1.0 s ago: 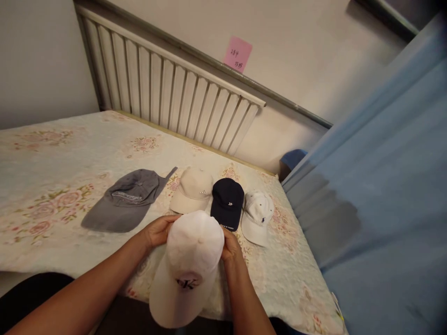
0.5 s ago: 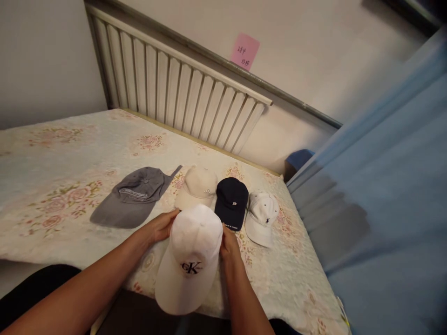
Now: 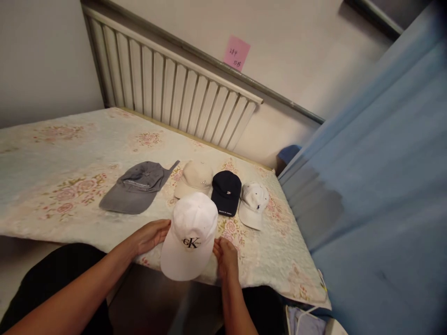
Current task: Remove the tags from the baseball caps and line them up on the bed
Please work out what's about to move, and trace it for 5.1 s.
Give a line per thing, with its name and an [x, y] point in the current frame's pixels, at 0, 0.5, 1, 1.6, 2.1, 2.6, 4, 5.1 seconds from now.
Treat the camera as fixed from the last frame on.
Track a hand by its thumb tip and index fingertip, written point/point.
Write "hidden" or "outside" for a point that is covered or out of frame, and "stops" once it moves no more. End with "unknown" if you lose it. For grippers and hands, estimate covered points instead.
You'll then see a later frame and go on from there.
white CK baseball cap: [190, 236] [190, 245] [201, 244] [240, 231] [244, 223] [246, 228] [244, 234] [244, 234]
gray baseball cap: [137, 187] [137, 187] [137, 187] [137, 187] [137, 187] [137, 187] [136, 186] [148, 212]
left hand: [173, 222]/[176, 223] [176, 243]/[182, 233] [184, 243]/[189, 230] [182, 234]/[184, 234] [179, 236]/[182, 238] [178, 236]/[183, 237] [123, 212]/[124, 209] [136, 228]/[141, 212]
right hand: [221, 237]/[220, 239] [216, 259]/[218, 258] [213, 279]/[212, 263] [243, 262]/[244, 248] [246, 251]/[248, 242] [249, 256]/[251, 253] [204, 245]/[199, 241] [198, 242]/[195, 240]

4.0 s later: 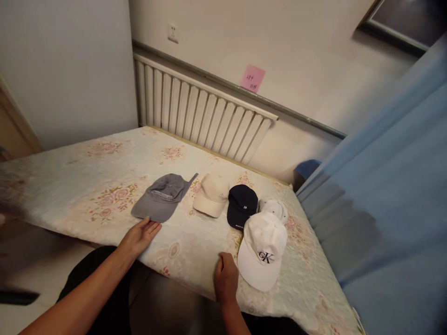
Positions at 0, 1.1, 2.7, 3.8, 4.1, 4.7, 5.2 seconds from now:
gray baseball cap: [162, 196] [174, 222] [195, 246] [203, 248] [203, 250] stops
left hand: [150, 220]/[151, 216] [164, 236]/[168, 220] [185, 231]/[184, 235] [163, 247]/[163, 251] [161, 257]/[159, 262] [166, 274]/[163, 272] [162, 258]/[157, 250]
right hand: [222, 260]/[217, 256] [217, 256]/[213, 253] [228, 248]/[223, 251] [233, 249]/[231, 251] [233, 251]/[231, 257] [231, 257]/[230, 261] [231, 259]/[230, 260]

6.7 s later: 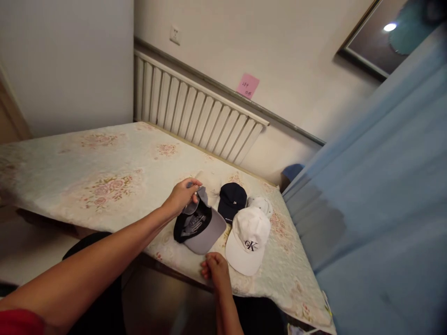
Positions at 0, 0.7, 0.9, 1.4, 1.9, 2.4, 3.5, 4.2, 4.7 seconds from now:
gray baseball cap: [198, 227] [209, 230] [209, 229] [215, 229] [214, 230] [215, 231] [203, 230] [202, 241] [202, 242]
left hand: [200, 187]/[201, 185] [222, 194]/[226, 196] [222, 195]/[226, 190] [219, 190]/[215, 201] [213, 172]/[220, 197] [221, 189]/[216, 196] [211, 183]/[207, 187] [213, 217]/[211, 218] [213, 217]/[211, 218]
right hand: [207, 254]/[207, 257] [222, 204]/[222, 198] [223, 204]/[221, 201] [233, 202]/[232, 201] [233, 201]/[232, 200] [237, 202]/[238, 201] [233, 206]/[230, 206] [221, 221]/[218, 220] [218, 223]/[216, 223]

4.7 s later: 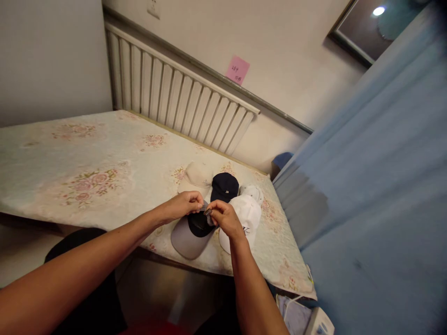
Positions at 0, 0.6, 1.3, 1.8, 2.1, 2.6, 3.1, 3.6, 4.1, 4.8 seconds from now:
left hand: [204, 206]/[202, 208] [205, 216]/[202, 216] [203, 222]/[205, 215] [201, 221]/[204, 218] [202, 224]/[207, 225] [200, 227]/[204, 225] [198, 232]/[204, 230] [207, 233]/[203, 233] [207, 226]/[201, 227] [209, 229]/[203, 229]
right hand: [209, 212]/[207, 212] [206, 216]/[207, 214] [206, 218]/[208, 215] [209, 218]/[209, 217] [209, 225]/[207, 227] [210, 231]/[209, 234] [212, 236]/[210, 238] [209, 235]/[208, 238] [200, 239]/[200, 239] [209, 235]/[211, 241]

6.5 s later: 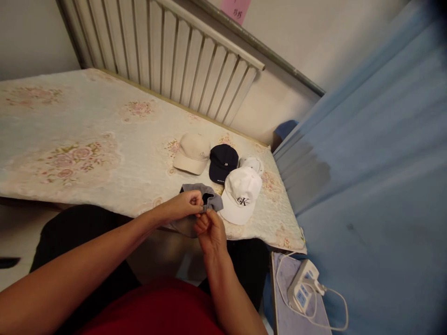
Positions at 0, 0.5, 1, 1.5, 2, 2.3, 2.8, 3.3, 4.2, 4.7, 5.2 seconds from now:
right hand: [207, 208]/[210, 217] [207, 210]/[205, 211] [203, 213]/[204, 215] [207, 215]/[207, 219] stops

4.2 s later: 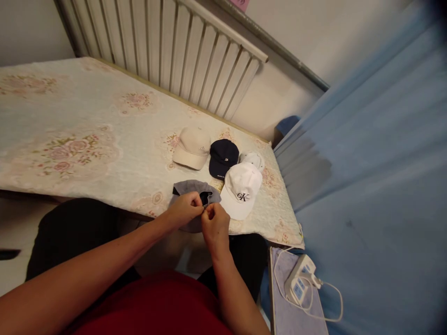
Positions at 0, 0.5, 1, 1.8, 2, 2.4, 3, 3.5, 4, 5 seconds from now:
gray baseball cap: [194, 203] [194, 203] [193, 204] [194, 205] [194, 205] [195, 201] [193, 203] [188, 197] [193, 195] [193, 194]
left hand: [203, 208]/[200, 209] [204, 208]/[199, 208] [202, 211]/[200, 210] [198, 212]/[202, 209] [198, 211]/[202, 207] [199, 206]/[204, 205] [183, 193]/[188, 181] [174, 175]/[176, 176] [182, 181]/[179, 181] [180, 179]/[180, 182]
right hand: [209, 212]/[207, 216] [207, 211]/[204, 211] [206, 212]/[204, 214] [214, 211]/[215, 212] [214, 210]/[214, 212] [202, 211]/[200, 211] [211, 201]/[213, 201] [198, 191]/[204, 184] [189, 190]/[193, 179] [184, 227]/[180, 204]

